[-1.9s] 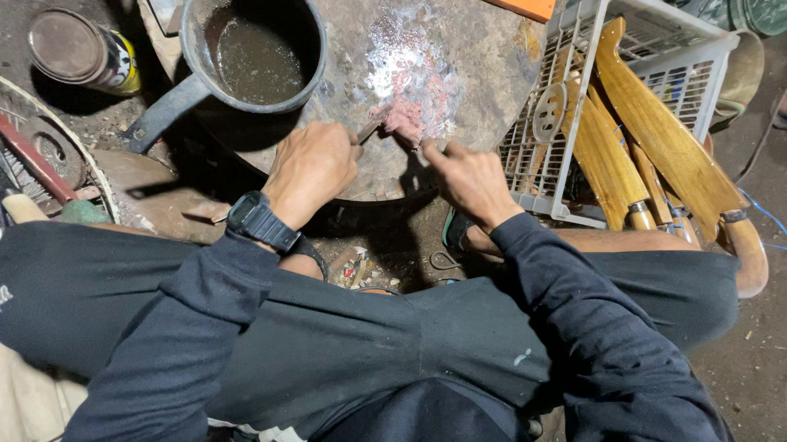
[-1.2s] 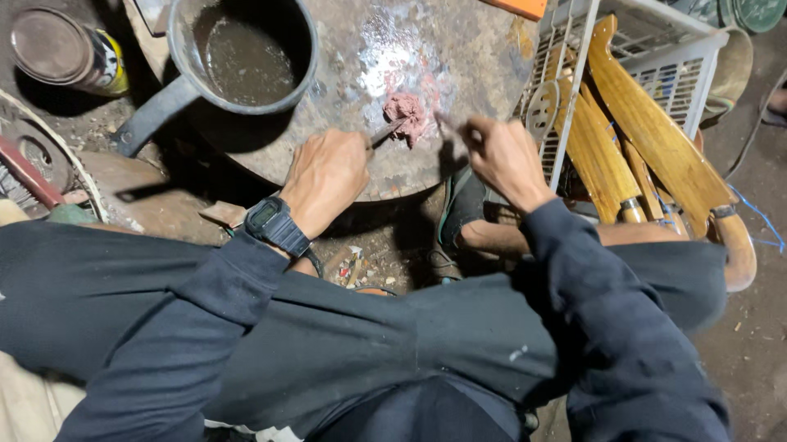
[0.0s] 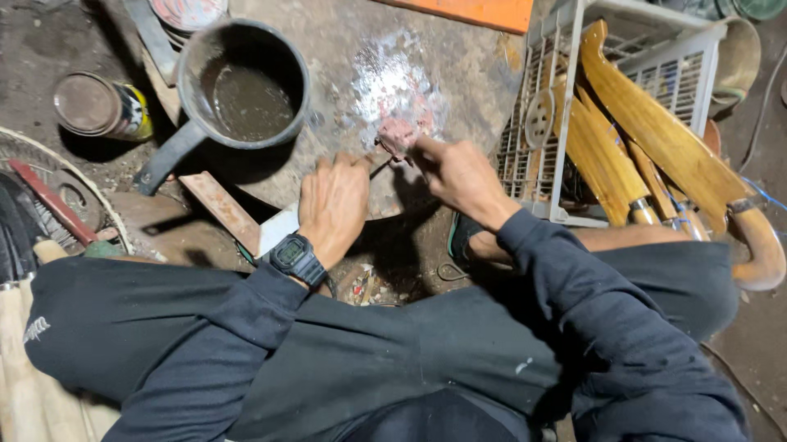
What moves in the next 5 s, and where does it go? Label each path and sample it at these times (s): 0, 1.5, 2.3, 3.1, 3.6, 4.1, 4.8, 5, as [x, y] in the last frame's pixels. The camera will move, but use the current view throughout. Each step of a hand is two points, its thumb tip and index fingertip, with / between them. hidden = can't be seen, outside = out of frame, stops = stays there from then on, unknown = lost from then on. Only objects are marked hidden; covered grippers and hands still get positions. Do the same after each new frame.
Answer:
metal try square with rusty handle: [275, 230] [268, 225] [269, 216] [281, 203] [282, 205] [283, 211] [274, 220] [277, 218]
small thin metal scraper: [407, 146] [441, 150] stops
red can with red cap: hidden hidden [453, 133] [449, 131] [453, 131] [441, 115] [288, 27] [296, 23]
left hand: [350, 187]/[360, 171] [348, 186]/[354, 163] [350, 173]/[346, 167] [354, 171]/[357, 157] [354, 172]/[356, 161] [354, 170]/[353, 157] [354, 180]/[353, 174] [352, 178]/[351, 167]

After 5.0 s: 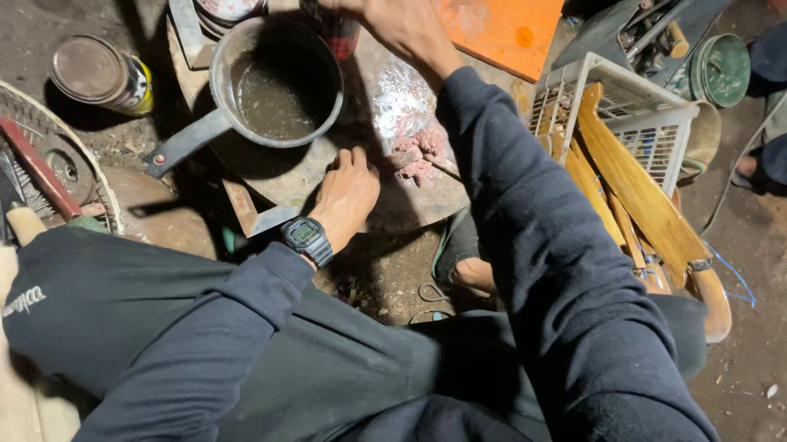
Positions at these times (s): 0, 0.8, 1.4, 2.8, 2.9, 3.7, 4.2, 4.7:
metal try square with rusty handle: [271, 219] [271, 210] [272, 203] [269, 212] [265, 218] [274, 210] [273, 199] [277, 201]
small thin metal scraper: [444, 168] [445, 160] [441, 149] [438, 153] [441, 159] [449, 159] [425, 167] [433, 161]
red can with red cap: [334, 26] [356, 50] stops
left hand: [356, 188]/[356, 177] [361, 182]/[380, 164] [363, 186]/[363, 186] [363, 181]/[362, 182] [362, 180]/[366, 177] [367, 183]/[363, 187] [365, 166]/[357, 173] [371, 173]/[364, 183]
right hand: [332, 9]/[353, 5] [470, 182]/[472, 168] [464, 174]/[450, 140] [462, 179]/[458, 163] [469, 184]/[465, 168] [471, 176]/[471, 165] [459, 200]/[451, 181] [455, 174]/[443, 154]

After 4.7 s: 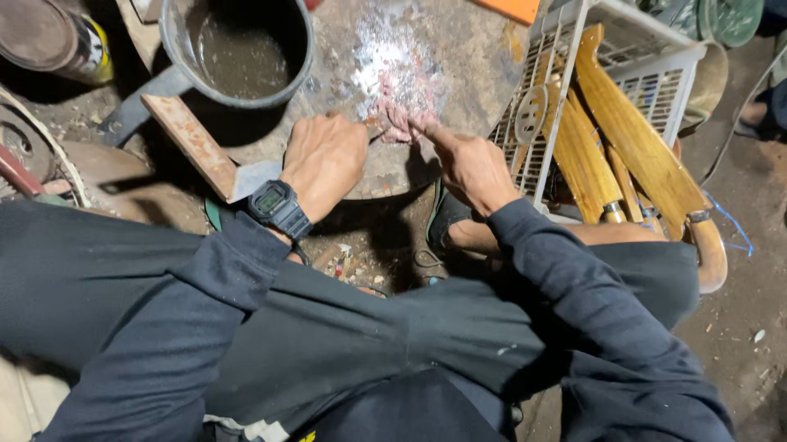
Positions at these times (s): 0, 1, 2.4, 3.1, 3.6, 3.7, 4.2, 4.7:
metal try square with rusty handle: [252, 178] [235, 184] [248, 175] [266, 185] [246, 181] [239, 186] [253, 180] [270, 186]
small thin metal scraper: [419, 128] [403, 132] [426, 131] [450, 70] [417, 139] [421, 133] [416, 112] [428, 121]
lump of pink putty: [398, 122] [413, 100] [403, 109] [421, 73] [394, 93] [396, 95] [390, 111] [394, 113]
left hand: [351, 143]/[345, 154] [341, 156]/[335, 165] [346, 132]/[339, 144] [358, 155]/[351, 162] [350, 142]/[344, 151] [345, 140]/[341, 147] [349, 146]/[341, 155] [366, 149]/[362, 155]
right hand: [444, 140]/[431, 119] [442, 157]/[427, 127] [459, 161]/[447, 141] [471, 100]/[461, 83] [453, 162]/[433, 139] [455, 155]/[440, 132] [435, 127]/[429, 115] [452, 144]/[439, 121]

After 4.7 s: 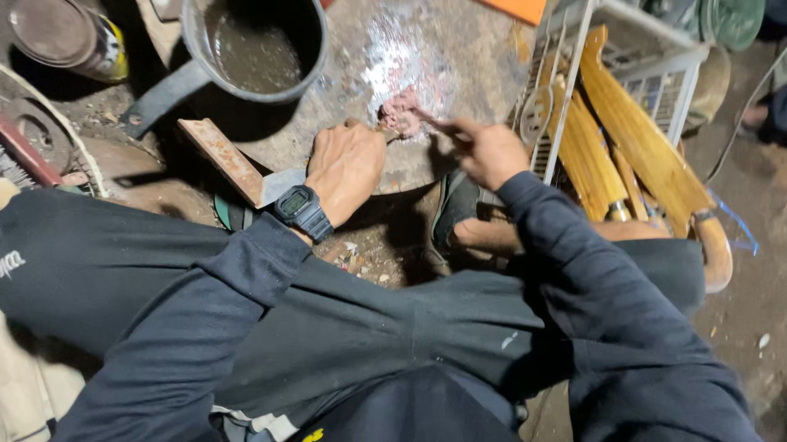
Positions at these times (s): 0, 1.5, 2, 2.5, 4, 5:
metal try square with rusty handle: [279, 185] [249, 173] [273, 187] [256, 193] [271, 197] [276, 196]
small thin metal scraper: [433, 123] [434, 122] [431, 126] [428, 130] [441, 116] [437, 101]
lump of pink putty: [400, 114] [404, 118] [405, 130] [407, 129] [414, 110] [392, 114]
left hand: [372, 150]/[369, 155] [348, 128]/[344, 140] [360, 147]/[354, 158] [352, 150]/[350, 156] [367, 161]/[368, 159] [366, 161]/[361, 167]
right hand: [456, 144]/[444, 122] [460, 141]/[456, 124] [445, 146]/[440, 131] [459, 164]/[449, 139] [453, 132]/[449, 119] [456, 133]/[450, 120]

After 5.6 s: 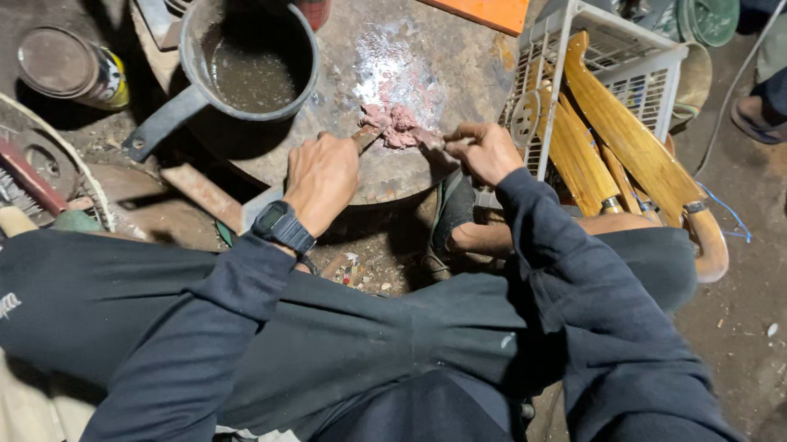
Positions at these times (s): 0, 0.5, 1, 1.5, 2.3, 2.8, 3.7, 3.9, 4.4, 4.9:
metal try square with rusty handle: [258, 206] [276, 195] [278, 195] [281, 193] [271, 198] [263, 192] [274, 193] [275, 186] [251, 203] [250, 195]
small thin metal scraper: [432, 140] [437, 136] [434, 123] [416, 129] [433, 134] [426, 108] [426, 141] [416, 140] [428, 133] [430, 141]
left hand: [343, 162]/[340, 166] [357, 158]/[351, 167] [357, 155]/[352, 164] [361, 153]/[356, 161] [355, 154]/[352, 157] [354, 155]/[352, 160] [355, 158]/[355, 161] [360, 153]/[359, 159] [354, 153]/[351, 158] [350, 144]/[354, 142]
right hand: [454, 140]/[447, 137] [450, 143]/[443, 130] [457, 151]/[444, 136] [443, 151]/[435, 131] [447, 156]/[440, 136] [445, 151]/[441, 130] [440, 163]/[429, 138] [438, 173]/[427, 136] [452, 162]/[441, 141] [448, 145]/[448, 134]

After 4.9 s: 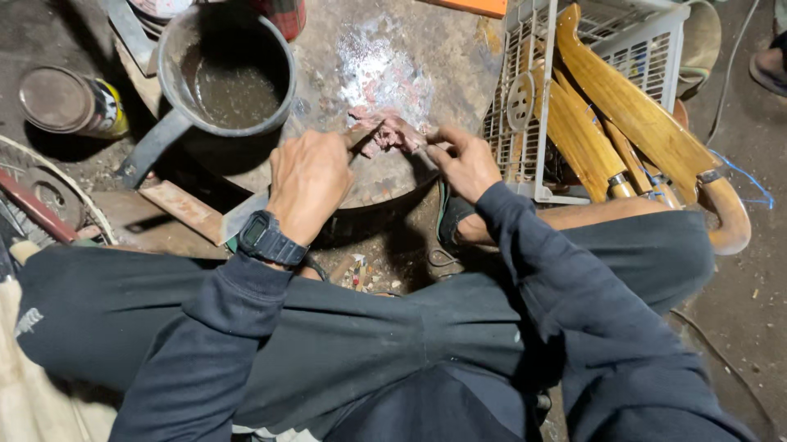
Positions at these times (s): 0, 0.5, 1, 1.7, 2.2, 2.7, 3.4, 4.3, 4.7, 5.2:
metal try square with rusty handle: [242, 215] [251, 220] [263, 216] [266, 210] [268, 212] [264, 208] [260, 211] [254, 222] [265, 216] [256, 230]
small thin metal scraper: [418, 141] [408, 139] [398, 122] [423, 127] [411, 122] [423, 143] [410, 140] [406, 149] [406, 159] [429, 148]
left hand: [334, 155]/[338, 152] [336, 174]/[334, 179] [344, 169]/[344, 174] [353, 168]/[349, 178] [347, 171]/[346, 174] [347, 173]/[343, 174] [339, 163]/[337, 167] [334, 167]/[336, 157] [343, 159]/[352, 142] [325, 170]/[336, 162]
right hand: [436, 143]/[436, 132] [427, 157]/[423, 146] [429, 150]/[422, 126] [438, 143]/[431, 134] [440, 144]/[431, 131] [429, 150]/[417, 133] [431, 162]/[422, 144] [439, 178]/[418, 148] [438, 188]/[418, 155] [441, 168]/[440, 154]

